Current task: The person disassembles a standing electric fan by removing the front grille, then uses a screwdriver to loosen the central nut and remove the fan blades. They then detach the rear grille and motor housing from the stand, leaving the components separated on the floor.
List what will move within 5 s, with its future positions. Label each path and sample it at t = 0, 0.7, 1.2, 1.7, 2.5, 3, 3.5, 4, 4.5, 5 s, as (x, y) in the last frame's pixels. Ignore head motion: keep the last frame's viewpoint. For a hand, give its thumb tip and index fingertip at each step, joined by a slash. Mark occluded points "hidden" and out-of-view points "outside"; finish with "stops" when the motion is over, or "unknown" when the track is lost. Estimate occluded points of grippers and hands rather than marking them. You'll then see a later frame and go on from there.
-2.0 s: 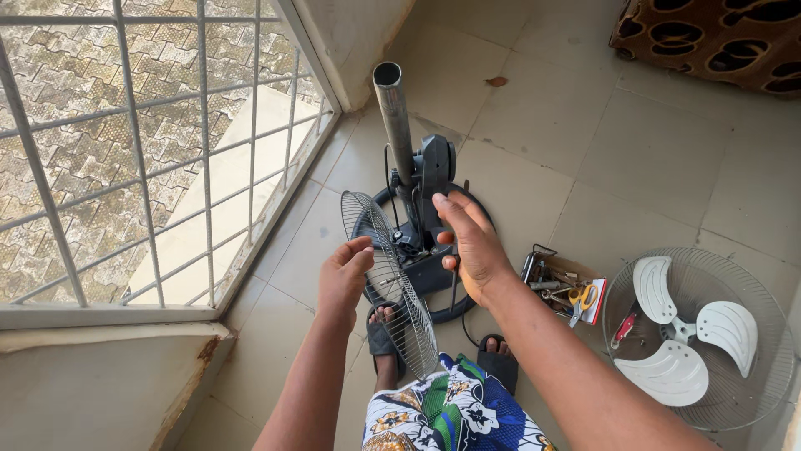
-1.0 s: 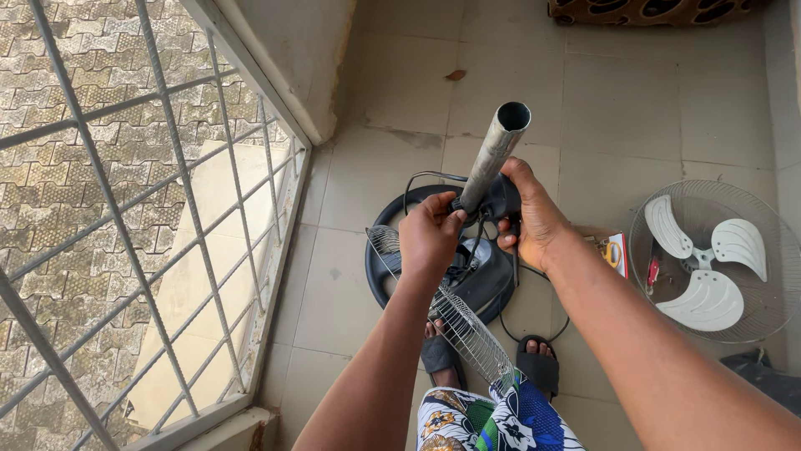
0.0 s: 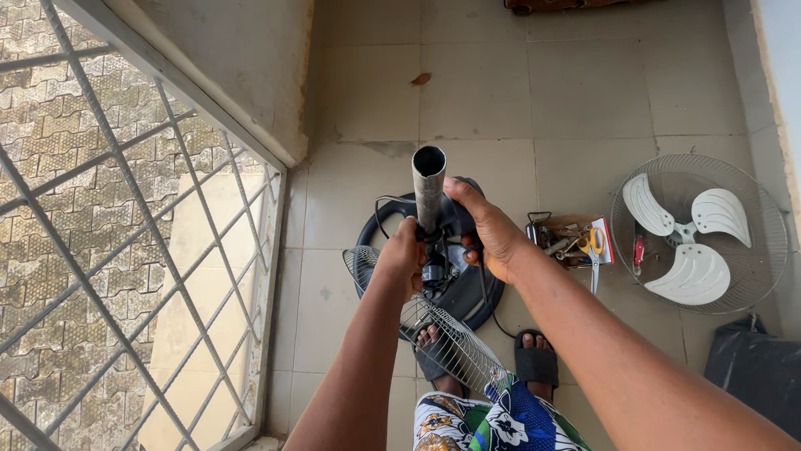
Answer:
red-handled screwdriver: (482, 267) (482, 262) (483, 263) (482, 263) (482, 262) (475, 266) (478, 261) (478, 263) (456, 201) (475, 295)
small black knob: (417, 233) (408, 232) (405, 240) (410, 238) (409, 232) (408, 228) (408, 228) (407, 229) (396, 235) (386, 242)
left hand: (411, 221)/(418, 251) (404, 217)/(409, 247) (397, 236)/(419, 238) (412, 216)/(415, 235) (409, 217)/(412, 239) (410, 217)/(405, 230) (401, 217)/(407, 234) (404, 224)/(402, 238) (400, 224)/(388, 239) (386, 223)/(392, 239)
right hand: (452, 183)/(443, 212) (449, 184)/(443, 214) (454, 181)/(446, 204) (457, 181)/(446, 204) (448, 177)/(440, 208) (446, 178)/(437, 205) (440, 179)/(435, 211) (437, 181)/(432, 212) (447, 212)/(428, 213) (459, 222)/(450, 220)

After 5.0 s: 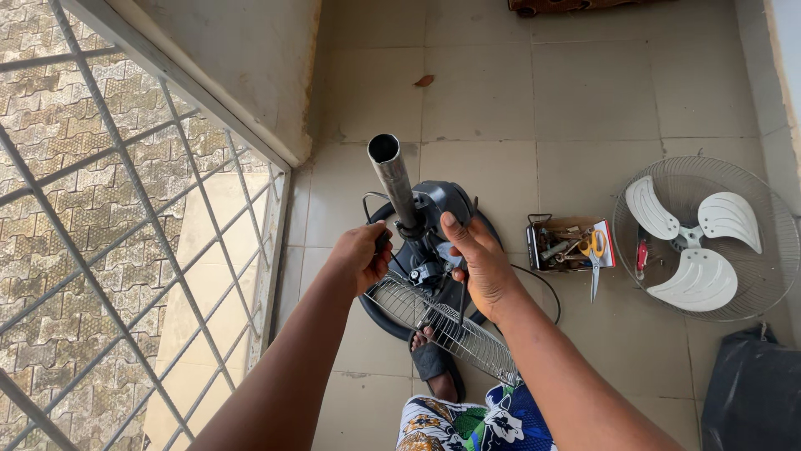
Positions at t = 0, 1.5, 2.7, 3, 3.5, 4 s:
standing fan with metal pole, motor and rear grille: (421, 246) (407, 244) (379, 237) stops
red-handled screwdriver: (463, 291) (485, 213) (438, 226) (433, 280) (375, 296) hidden
left hand: (382, 221)/(387, 237) (402, 215)/(381, 212) (308, 209)/(326, 197) (314, 171)/(311, 182) (357, 187)/(351, 211) (361, 197)/(352, 201)
right hand: (446, 217)/(442, 218) (404, 205)/(409, 200) (393, 208)/(370, 181) (398, 221)/(398, 224) (386, 243)/(360, 262) (386, 242)/(382, 266)

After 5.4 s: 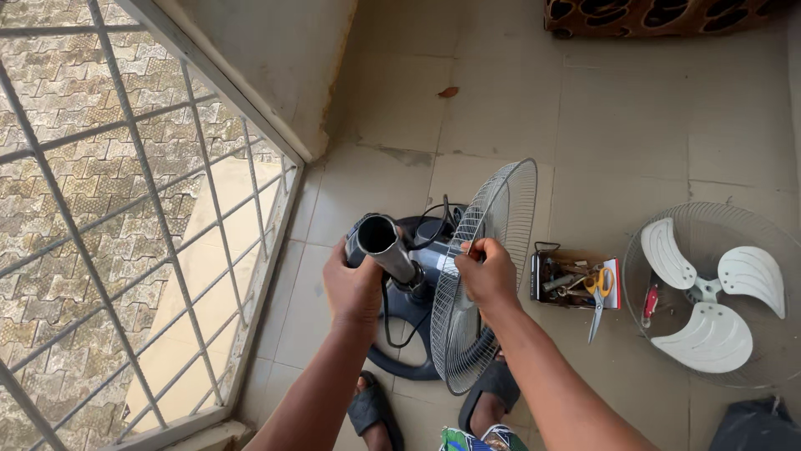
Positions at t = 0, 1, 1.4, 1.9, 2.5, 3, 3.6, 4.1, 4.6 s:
red-handled screwdriver: (478, 232) (476, 294) (449, 317) (442, 316) (454, 309) (449, 283) (451, 265) (448, 321) (467, 346)
left hand: (387, 235)/(381, 229) (397, 237)/(387, 248) (389, 248)/(384, 249) (390, 247)/(380, 247) (391, 239)/(383, 247) (394, 238)/(384, 241) (396, 241)/(381, 247) (398, 251)/(382, 250) (389, 246)/(378, 251)
right hand: (459, 256)/(464, 253) (456, 270)/(452, 262) (440, 270)/(435, 301) (435, 267)/(427, 288) (433, 275)/(426, 289) (425, 282)/(429, 280) (423, 288)/(431, 283) (433, 280)/(425, 300) (420, 293)/(423, 297)

